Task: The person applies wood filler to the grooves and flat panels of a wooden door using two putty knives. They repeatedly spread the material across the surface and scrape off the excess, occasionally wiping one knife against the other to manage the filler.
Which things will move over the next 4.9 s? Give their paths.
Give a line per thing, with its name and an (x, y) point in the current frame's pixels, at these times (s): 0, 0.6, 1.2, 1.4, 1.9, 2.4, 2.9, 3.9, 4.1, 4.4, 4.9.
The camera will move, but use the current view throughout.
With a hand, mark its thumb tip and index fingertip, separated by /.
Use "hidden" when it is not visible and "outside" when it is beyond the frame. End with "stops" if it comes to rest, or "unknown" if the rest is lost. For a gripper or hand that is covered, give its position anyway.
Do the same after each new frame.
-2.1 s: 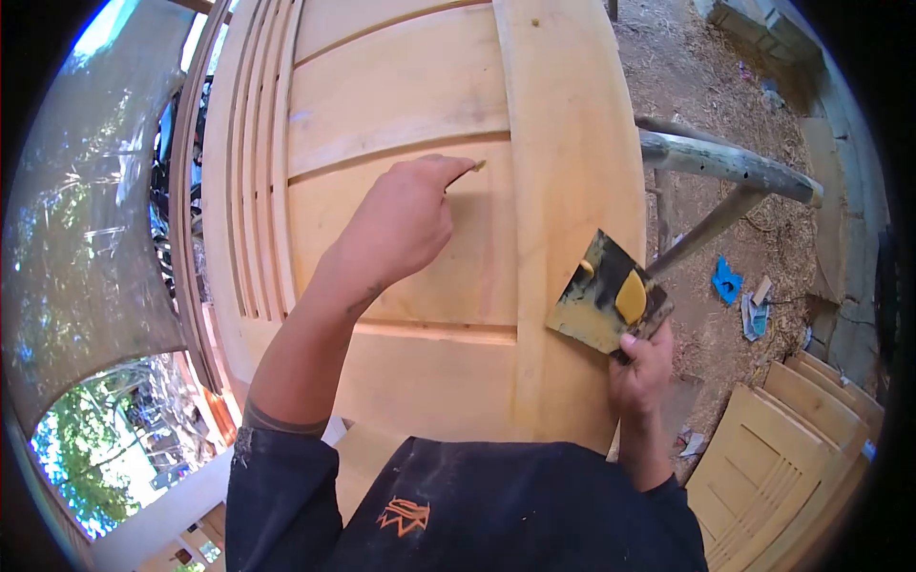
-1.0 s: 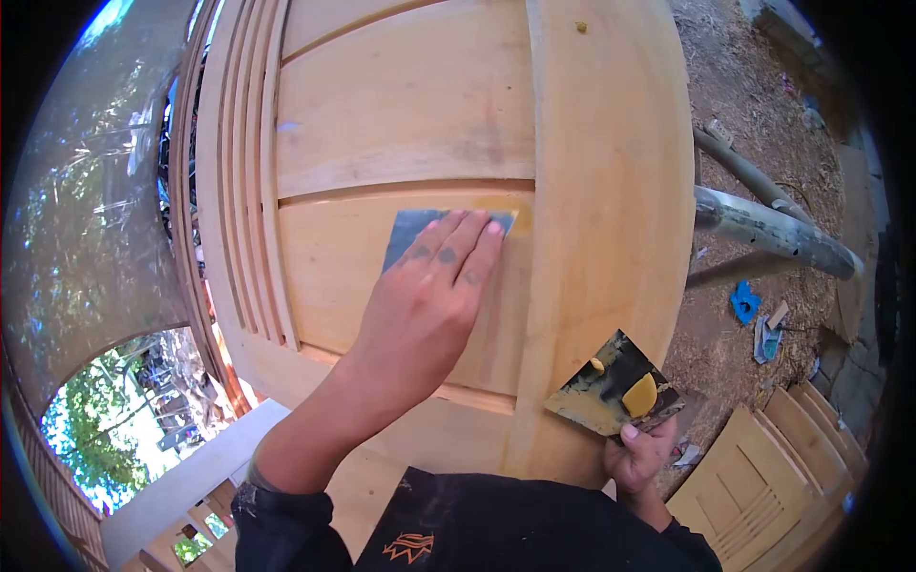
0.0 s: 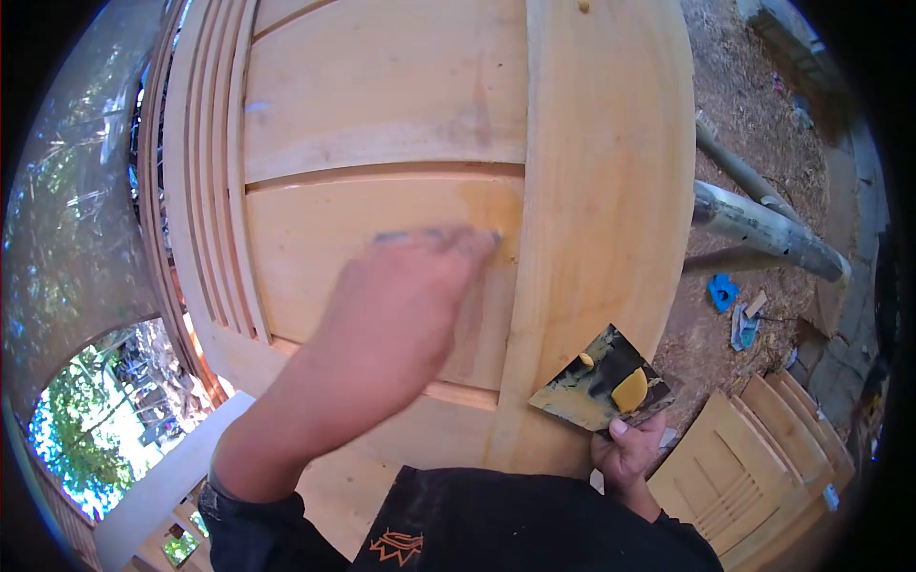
small flat metal putty scraper: (422, 237) (437, 378) (454, 257) (417, 322) (432, 366) (425, 366) (481, 295) (493, 372) (465, 355) (441, 392) (471, 371)
left hand: (431, 281)/(484, 237) (470, 408)/(487, 380) (434, 307)/(496, 270) (417, 352)/(474, 321) (464, 408)/(486, 371) (443, 406)/(478, 383) (454, 366)/(483, 363) (458, 407)/(494, 405) (420, 393)/(454, 392) (405, 423)/(441, 422) (429, 402)/(464, 404)
right hand: (619, 425)/(634, 374) (619, 431)/(637, 371) (624, 428)/(642, 371) (626, 427)/(644, 370) (624, 436)/(649, 377) (626, 429)/(649, 371) (626, 428)/(652, 368) (635, 422)/(657, 383) (628, 428)/(657, 396) (632, 422)/(652, 413) (632, 425)/(649, 426)

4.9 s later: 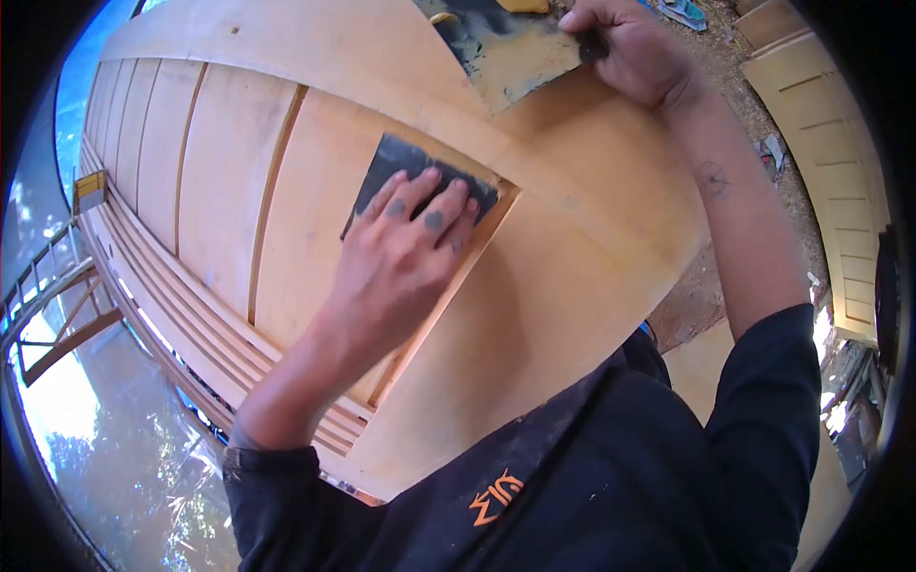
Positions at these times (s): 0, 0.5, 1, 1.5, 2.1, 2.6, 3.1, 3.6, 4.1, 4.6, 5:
small flat metal putty scraper: (411, 174) (413, 144) (388, 201) (449, 144) (425, 182) (428, 167) (362, 281) (426, 131) (333, 311) (358, 119) (278, 225)
wide putty knife loaded with yellow filler: (504, 36) (495, 36) (499, 39) (499, 42) (493, 32) (497, 28) (497, 28) (493, 25) (499, 28) (511, 23) (519, 23)
left hand: (439, 250)/(468, 213) (444, 214)/(469, 181) (403, 265)/(449, 232) (410, 190)/(469, 166) (376, 233)/(437, 199) (443, 230)/(497, 197) (395, 328)/(429, 292) (426, 191)/(484, 167) (343, 345)/(386, 319) (302, 140)/(355, 121) (293, 260)/(328, 235)
right hand: (566, 18)/outside (568, 17)/(573, 1) (566, 16)/outside (566, 21)/(559, 1) (566, 20)/(568, 6) (570, 19)/outside (571, 18)/outside (562, 23)/outside (574, 19)/outside stops

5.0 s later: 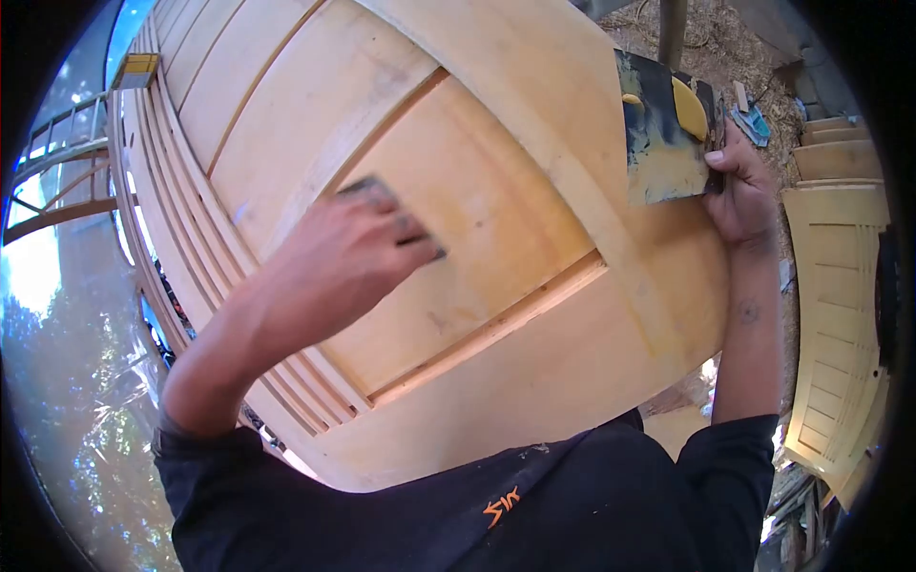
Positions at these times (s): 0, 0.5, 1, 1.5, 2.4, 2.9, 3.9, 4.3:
small flat metal putty scraper: (384, 207) (391, 204) (392, 238) (456, 99) (449, 108) (463, 133) (418, 210) (406, 263)
left hand: (388, 251)/(432, 239) (418, 274)/(449, 254) (395, 286)/(437, 274) (411, 126)/(472, 120) (398, 134)/(451, 119) (393, 136)/(456, 126) (365, 227)/(416, 214) (313, 289)/(340, 248)
right hand: (718, 152)/(683, 99) (718, 152)/(684, 97) (721, 152)/(686, 99) (720, 155)/(686, 97) (720, 149)/(688, 100) (719, 155)/(686, 101) (720, 159)/(690, 104) (710, 162)/(692, 120)

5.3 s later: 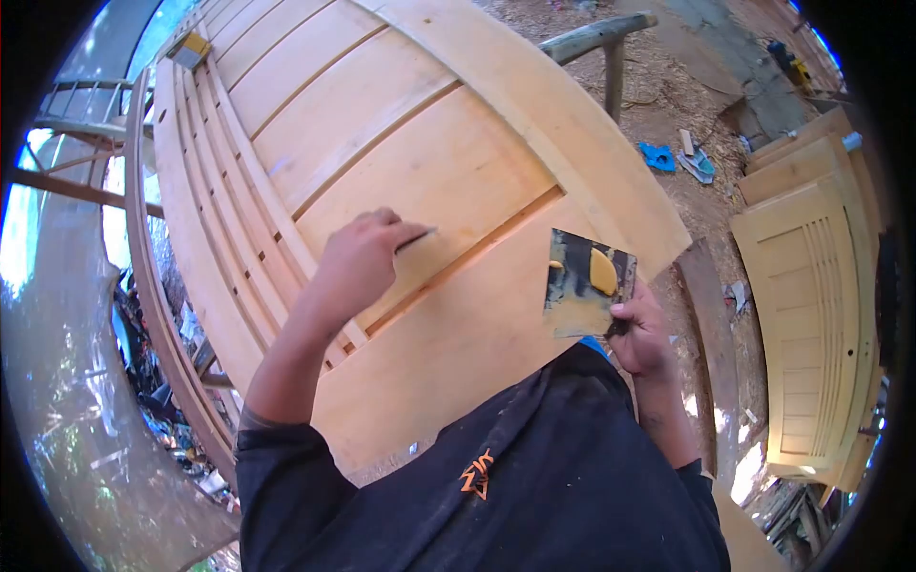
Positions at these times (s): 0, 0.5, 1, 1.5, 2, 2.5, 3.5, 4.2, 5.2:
small flat metal putty scraper: (408, 240) (464, 239) (555, 294) (514, 278) (523, 280) (648, 348) (747, 206) (745, 10) outside
wide putty knife loaded with yellow filler: (587, 285) (593, 274) (609, 307) (616, 315) (610, 342) (687, 309) (805, 217) (788, 63) outside
left hand: (385, 251)/(419, 234) (442, 252)/(449, 210) (518, 321)/(578, 325) (491, 324)/(500, 246) (494, 319)/(544, 302) (614, 359)/(652, 361) (748, 207)/(741, 199) (741, 8)/(748, 13) outside
right hand: (619, 308)/(600, 258) (623, 321)/(614, 248) (631, 356)/(633, 277) (632, 366)/(642, 290) (631, 384)/(638, 311) (699, 356)/(699, 292) (817, 237)/(807, 207) (802, 77)/(790, 62) outside

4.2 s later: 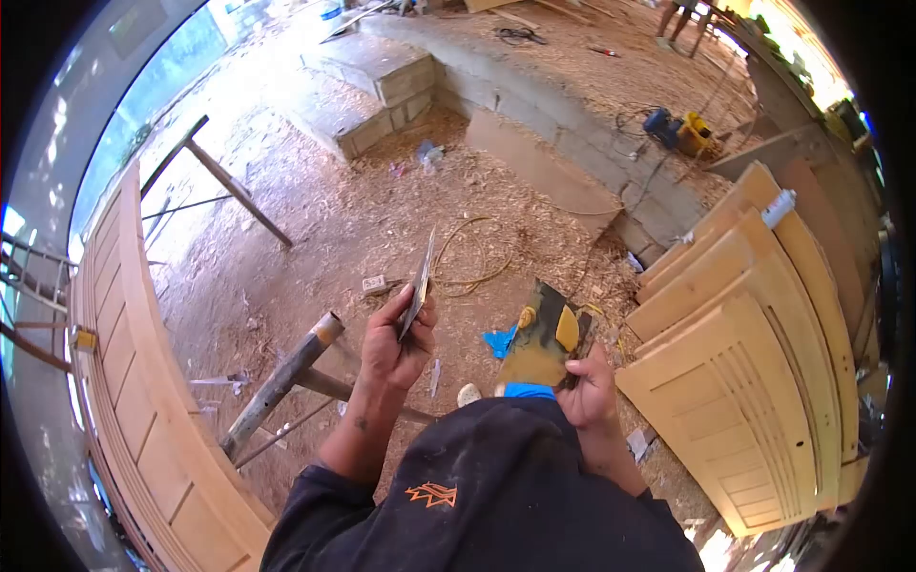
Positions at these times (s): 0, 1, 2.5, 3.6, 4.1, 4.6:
small flat metal putty scraper: (419, 283) (254, 198) (116, 348) (154, 456) (141, 468) (145, 464)
wide putty knife loaded with yellow filler: (545, 337) (361, 120) (130, 243) (127, 339) (126, 340) (124, 347)
left hand: (405, 288)/(424, 287) (246, 203)/(247, 200) (114, 347)/(113, 360) (154, 464)/(155, 457) (143, 465)/(142, 462) (139, 433)/(140, 429)
right hand: (575, 363)/(564, 316) (378, 112)/(366, 111) (130, 228)/(128, 239) (121, 329)/(123, 334) (120, 329)/(121, 336) (118, 337)/(119, 345)

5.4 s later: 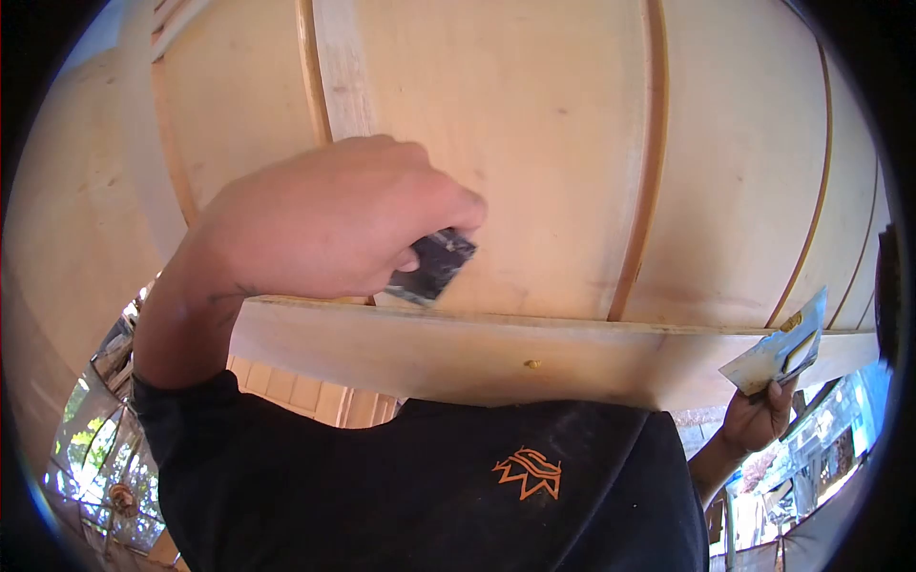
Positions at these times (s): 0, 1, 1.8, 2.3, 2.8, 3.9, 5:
small flat metal putty scraper: (434, 265) (588, 272) (584, 220) (575, 75) (330, 168) (316, 158) (400, 458)
wide putty knife loaded with yellow filler: (780, 347) (780, 352) (783, 365) (780, 373) (777, 363) (719, 290) (691, 305)
left hand: (399, 252)/(437, 232) (556, 272)/(571, 245) (573, 229)/(582, 195) (563, 68)/(556, 31) (313, 158)/(308, 130) (274, 195)/(325, 141) (379, 475)/(421, 431)
right hand: (772, 399)/(797, 342) (774, 396)/(797, 336) (770, 398)/(793, 346) (769, 405)/(796, 351) (766, 391)/(801, 332) (739, 359)/(753, 283) (703, 360)/(716, 288)

